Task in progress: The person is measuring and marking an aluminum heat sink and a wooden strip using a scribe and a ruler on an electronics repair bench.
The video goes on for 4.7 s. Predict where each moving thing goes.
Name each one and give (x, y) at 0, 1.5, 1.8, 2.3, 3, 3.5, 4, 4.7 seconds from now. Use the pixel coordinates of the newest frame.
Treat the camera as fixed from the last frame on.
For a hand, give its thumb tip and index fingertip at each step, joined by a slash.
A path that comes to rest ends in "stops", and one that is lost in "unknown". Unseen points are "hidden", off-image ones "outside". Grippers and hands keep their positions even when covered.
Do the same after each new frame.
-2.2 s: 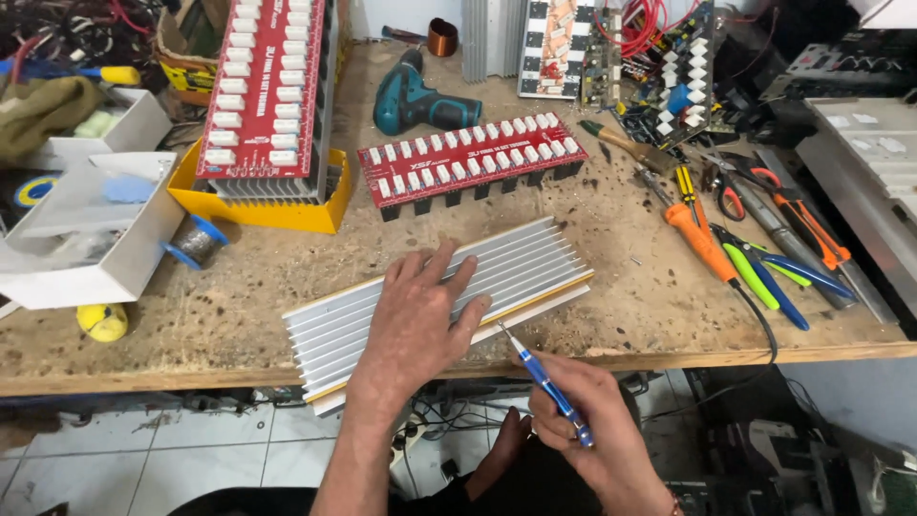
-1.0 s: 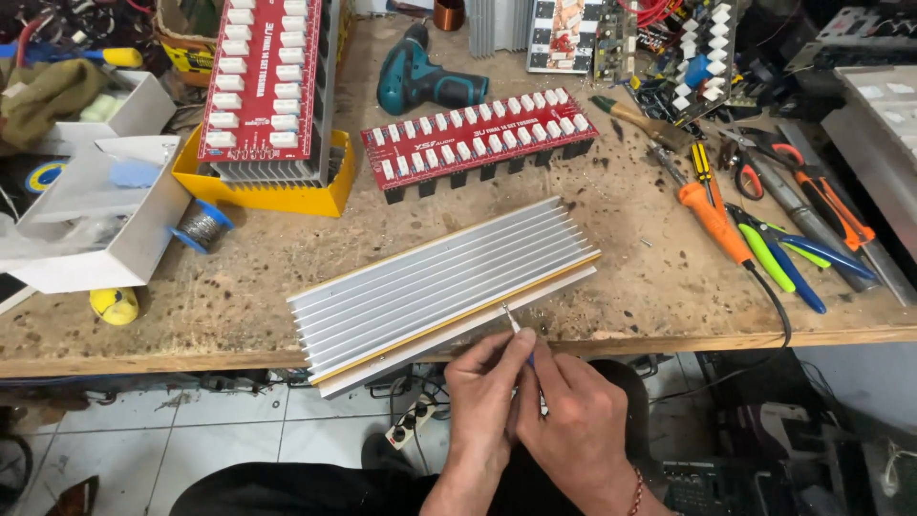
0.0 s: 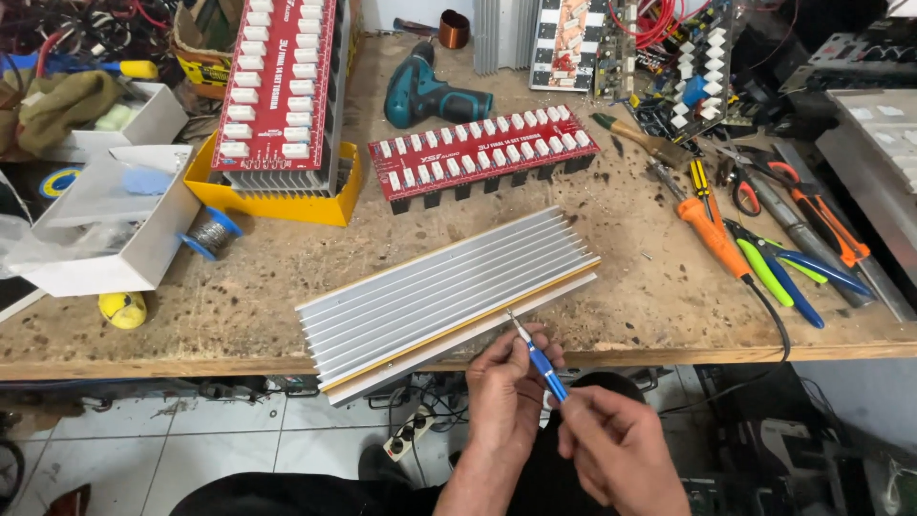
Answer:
left hand: (531, 341)/(542, 327) (475, 333)/(490, 277) (468, 334)/(487, 278) (532, 340)/(532, 337) (547, 345)/(557, 359) (543, 355)/(555, 339) (546, 363)/(557, 348) (546, 364)/(555, 346)
right hand: (558, 403)/(544, 390) (541, 351)/(505, 361) (531, 358)/(544, 346) (541, 367)/(537, 358) (555, 389)/(547, 385) (570, 402)/(569, 380) (580, 402)/(561, 393) (570, 411)/(547, 409)

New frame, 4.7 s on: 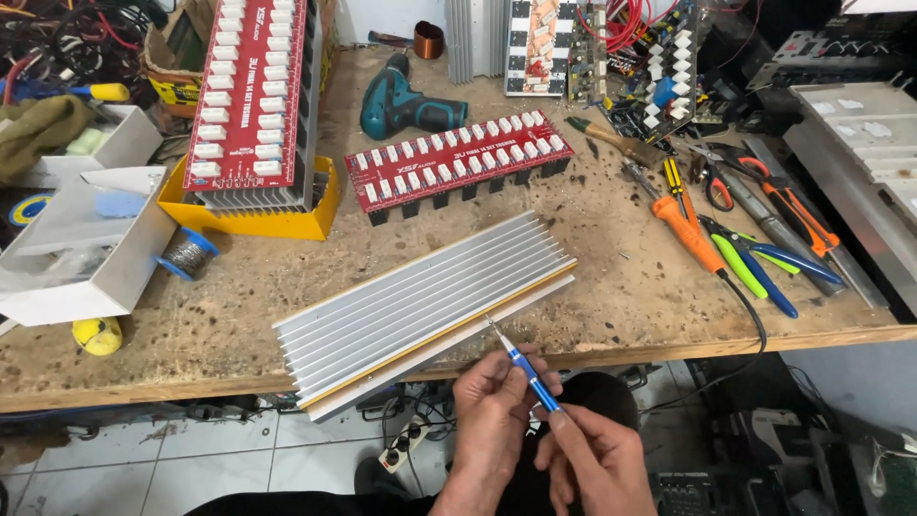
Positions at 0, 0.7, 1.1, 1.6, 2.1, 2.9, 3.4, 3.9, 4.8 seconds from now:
silver finned aluminum heat sink: (426, 311) (426, 311) (426, 311) (426, 311) (426, 311) (426, 311) (464, 281) (491, 275) (505, 271)
blue precision screwdriver: (532, 377) (522, 391) (533, 422) (515, 407) (481, 425) (493, 424) (484, 410) (484, 392) (464, 388)
left hand: (529, 369)/(538, 350) (516, 373)/(526, 365) (520, 397)/(522, 361) (504, 386)/(522, 378) (469, 407)/(474, 382) (342, 439)/(276, 423) (377, 390)/(330, 370) (339, 357)/(327, 326) (468, 270)/(445, 246)
right hand: (555, 415)/(533, 414) (499, 310)/(525, 344) (498, 323)/(515, 346) (494, 319)/(501, 347) (625, 271)/(629, 284) (497, 437)/(482, 436) (484, 423)/(479, 385) (484, 405)/(479, 375) (463, 394)/(451, 411)

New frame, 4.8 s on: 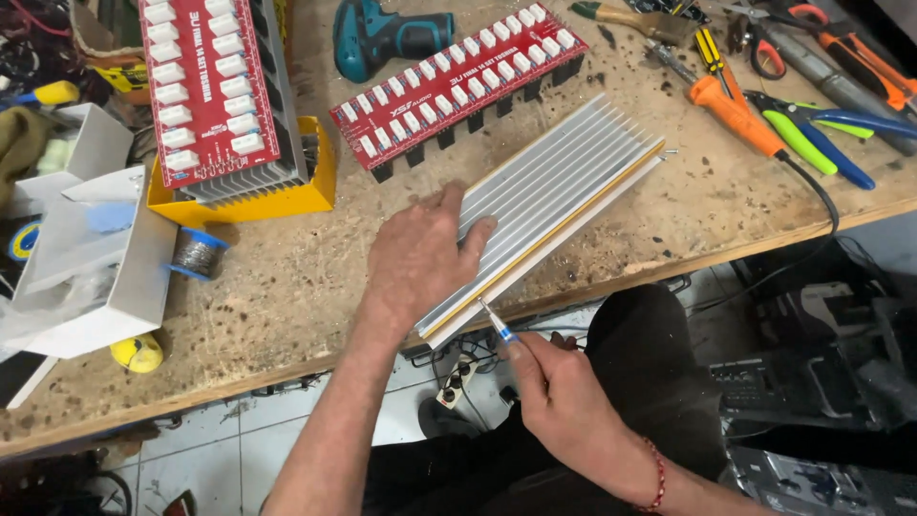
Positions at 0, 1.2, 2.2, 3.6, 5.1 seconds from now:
silver finned aluminum heat sink: (533, 212) (535, 219) (519, 213) (521, 210) (514, 215)
blue precision screwdriver: (512, 344) (509, 330) (499, 364) (492, 330) (496, 366)
left hand: (492, 219)/(460, 195) (486, 233)/(458, 202) (515, 395)/(506, 385) (418, 277)/(410, 227) (535, 384)/(508, 407)
right hand: (512, 352)/(501, 369) (516, 346)/(517, 320) (472, 337)/(478, 359) (491, 347)/(499, 328) (475, 332)/(464, 337)

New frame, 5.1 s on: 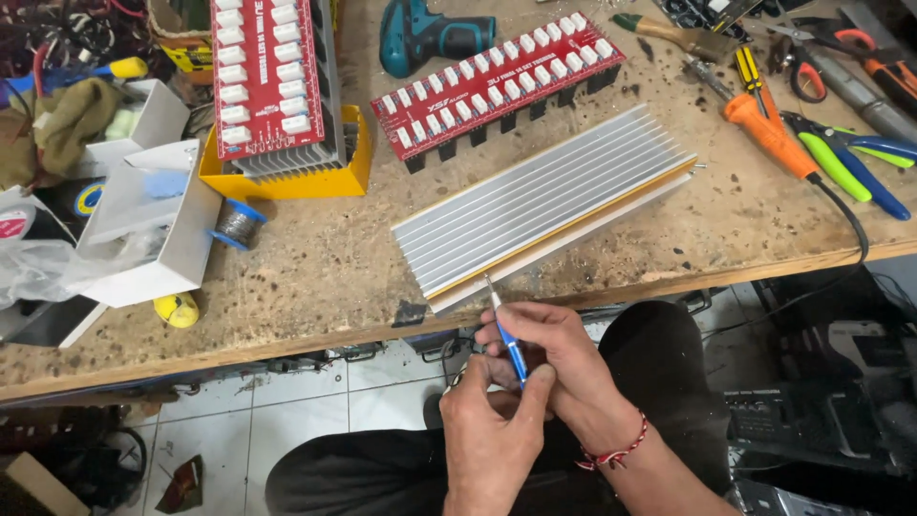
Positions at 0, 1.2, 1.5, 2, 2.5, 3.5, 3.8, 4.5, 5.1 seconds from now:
blue precision screwdriver: (512, 348) (508, 329) (509, 331) (504, 334) (498, 330) (486, 324) (481, 320) (491, 339) (488, 342)
left hand: (547, 369)/(519, 389) (538, 340)/(524, 367) (539, 340)/(526, 367) (519, 349)/(532, 352) (508, 350)/(524, 332) (496, 320)/(485, 321) (487, 320)/(494, 322) (495, 322)/(483, 325) (469, 315)/(496, 322)
right hand: (494, 313)/(483, 318) (401, 208)/(446, 201) (409, 208)/(389, 207) (407, 205)/(414, 213) (421, 195)/(420, 195) (429, 208)/(428, 194) (430, 209)/(431, 194) (457, 201)/(451, 182) (469, 284)/(477, 312)

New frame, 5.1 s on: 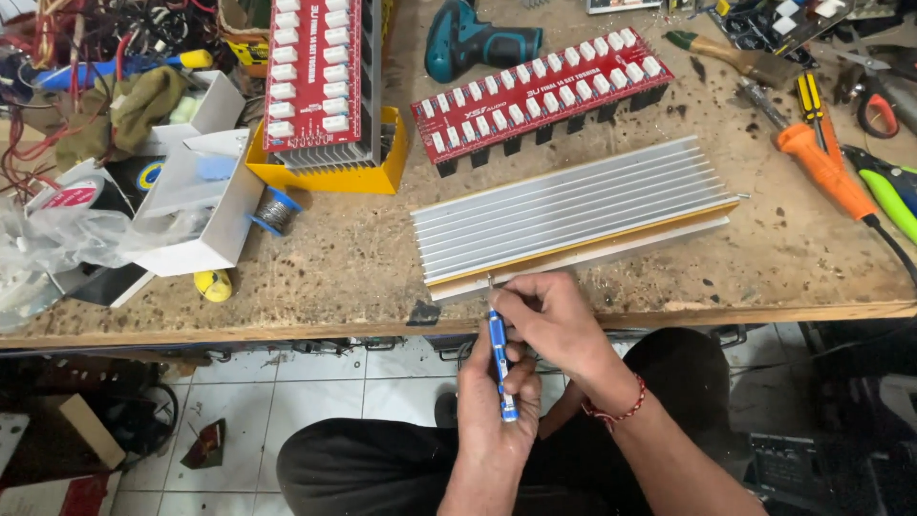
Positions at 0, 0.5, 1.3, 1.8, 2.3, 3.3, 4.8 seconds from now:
blue precision screwdriver: (500, 354) (499, 337) (485, 326) (476, 331) (496, 339) (517, 332) (552, 335)
left hand: (485, 325)/(511, 335) (494, 335)/(504, 360) (500, 318)/(485, 304) (477, 309)/(497, 312) (482, 307)/(509, 304) (393, 261)/(379, 230) (465, 265)/(440, 220)
right hand: (488, 295)/(493, 324) (500, 197)/(509, 213) (474, 194)/(504, 202) (474, 193)/(492, 188) (512, 207)/(515, 217) (514, 318)/(481, 319) (555, 329)/(531, 334)

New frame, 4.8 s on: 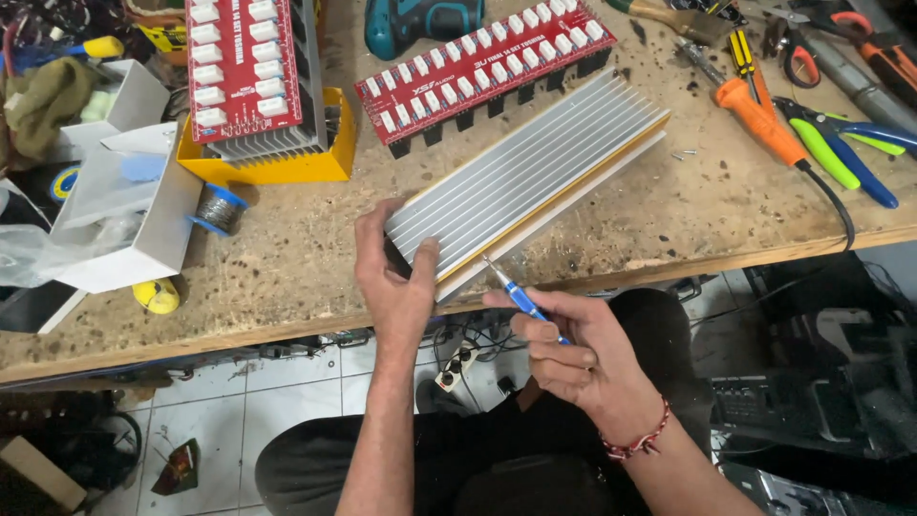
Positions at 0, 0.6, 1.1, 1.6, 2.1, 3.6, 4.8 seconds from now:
blue precision screwdriver: (526, 304) (536, 320) (522, 318) (520, 299) (534, 323) (518, 294) (594, 198)
left hand: (432, 245)/(402, 200) (431, 246)/(403, 201) (431, 245)/(403, 203) (431, 248)/(403, 202) (429, 248)/(401, 202) (478, 260)/(487, 260) (492, 266)/(499, 260)
right hand: (528, 298)/(506, 305) (536, 303)/(501, 318) (513, 315)/(518, 294) (520, 302)/(506, 311) (525, 305)/(497, 314) (530, 304)/(537, 318) (552, 193)/(571, 215)

